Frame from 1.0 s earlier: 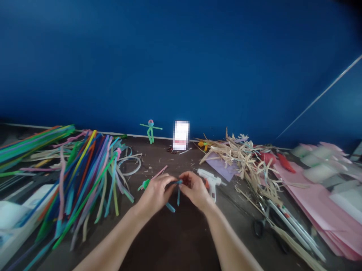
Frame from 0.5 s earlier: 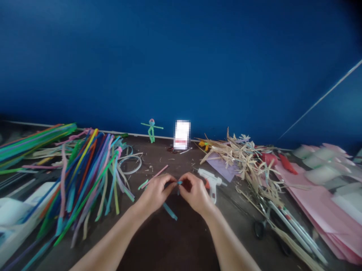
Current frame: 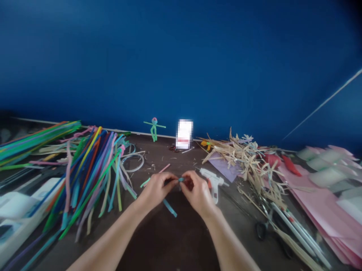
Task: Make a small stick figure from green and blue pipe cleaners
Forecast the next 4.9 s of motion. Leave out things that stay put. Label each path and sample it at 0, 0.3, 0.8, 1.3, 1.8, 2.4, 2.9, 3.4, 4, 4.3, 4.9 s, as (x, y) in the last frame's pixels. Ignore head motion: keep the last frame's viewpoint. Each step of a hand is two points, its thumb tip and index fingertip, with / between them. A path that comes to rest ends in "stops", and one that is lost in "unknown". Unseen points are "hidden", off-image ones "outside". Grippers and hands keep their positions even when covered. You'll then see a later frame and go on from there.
left hand: (178, 181)/(180, 182) (177, 179)/(179, 178) (180, 184)/(182, 184) (178, 183)/(181, 183) (177, 183)/(176, 189) (177, 184)/(182, 183) (177, 185)/(177, 189) (176, 184)/(178, 186) (178, 185)/(180, 186) (177, 184)/(180, 185) (178, 183)/(178, 188)
right hand: (184, 182)/(183, 179) (185, 175)/(182, 184) (184, 180)/(183, 187) (181, 181)/(181, 182) (182, 183)/(178, 184) (184, 183)/(183, 180) (183, 185)/(180, 186) (180, 185)/(181, 182) (181, 184)/(183, 182) (181, 186)/(181, 190) (183, 185)/(180, 185)

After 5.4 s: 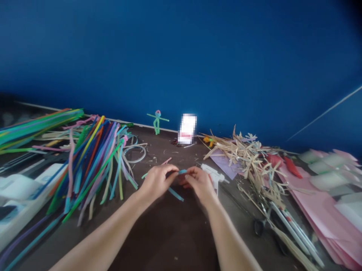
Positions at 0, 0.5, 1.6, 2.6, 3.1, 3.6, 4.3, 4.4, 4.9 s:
left hand: (177, 173)/(180, 173) (179, 176)/(183, 176) (178, 177)/(181, 177) stops

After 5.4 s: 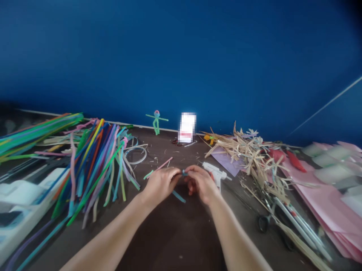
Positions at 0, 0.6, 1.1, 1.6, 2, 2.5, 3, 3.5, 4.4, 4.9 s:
right hand: (188, 172)/(186, 172) (187, 170)/(187, 182) (186, 172)/(187, 182) (185, 176)/(187, 185) (183, 179)/(184, 182) (187, 178)/(182, 177) (186, 175)/(186, 175) (187, 172)/(183, 177) (186, 174)/(186, 175) (186, 175)/(183, 175)

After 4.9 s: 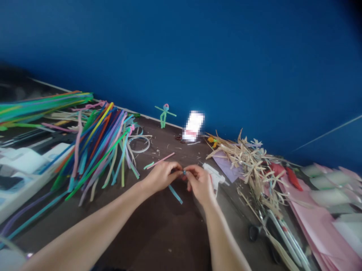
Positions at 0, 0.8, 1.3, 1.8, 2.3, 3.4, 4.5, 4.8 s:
left hand: (182, 172)/(182, 175) (182, 175)/(182, 175) (184, 175)/(184, 172) (183, 175)/(183, 175) (181, 174)/(181, 180) (183, 177)/(182, 180) stops

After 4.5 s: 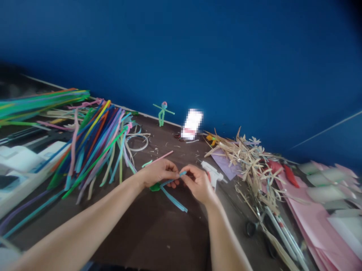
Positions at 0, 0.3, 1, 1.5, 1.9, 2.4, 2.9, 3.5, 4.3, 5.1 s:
pipe cleaner figure with green head and blue legs: (166, 187) (166, 188) (166, 188) (167, 189) (170, 190) (169, 188) (169, 190) (168, 188) (167, 179) (177, 181)
left hand: (183, 177)/(180, 179) (182, 177)/(180, 179) (183, 178)/(180, 179) (181, 177)/(179, 180) (181, 175)/(180, 177) (181, 175)/(181, 176) (178, 175)/(180, 175) (178, 173)/(179, 175) (180, 168)/(179, 169) (176, 160)/(179, 158)
right hand: (182, 174)/(179, 175) (182, 175)/(180, 176) (182, 176)/(180, 176) (182, 176)/(182, 177) (183, 174)/(183, 176) (182, 173)/(182, 173) (183, 176)/(181, 175) (183, 174)/(181, 173) (185, 168)/(183, 161) (192, 163)/(189, 165)

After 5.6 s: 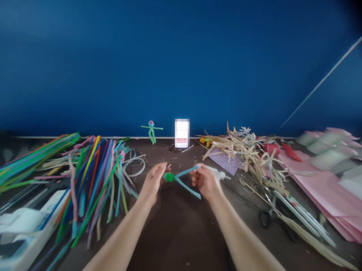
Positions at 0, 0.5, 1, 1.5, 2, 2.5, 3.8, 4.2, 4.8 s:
pipe cleaner figure with green head and blue legs: (179, 178) (176, 176) (175, 181) (175, 175) (178, 175) (176, 177) hidden (116, 219) (178, 175)
long light blue pipe cleaner: hidden hidden hidden hidden hidden hidden hidden (129, 166) (208, 207)
left hand: (165, 165)/(168, 164) (173, 172)/(172, 167) (175, 178)/(174, 171) (174, 178)/(170, 172) (175, 177)/(172, 173) (176, 179)/(173, 180) unknown
right hand: (198, 169)/(197, 168) (194, 172)/(193, 169) (190, 174)/(188, 173) (189, 174)/(185, 173) (190, 177)/(187, 177) (189, 179)/(184, 180) unknown

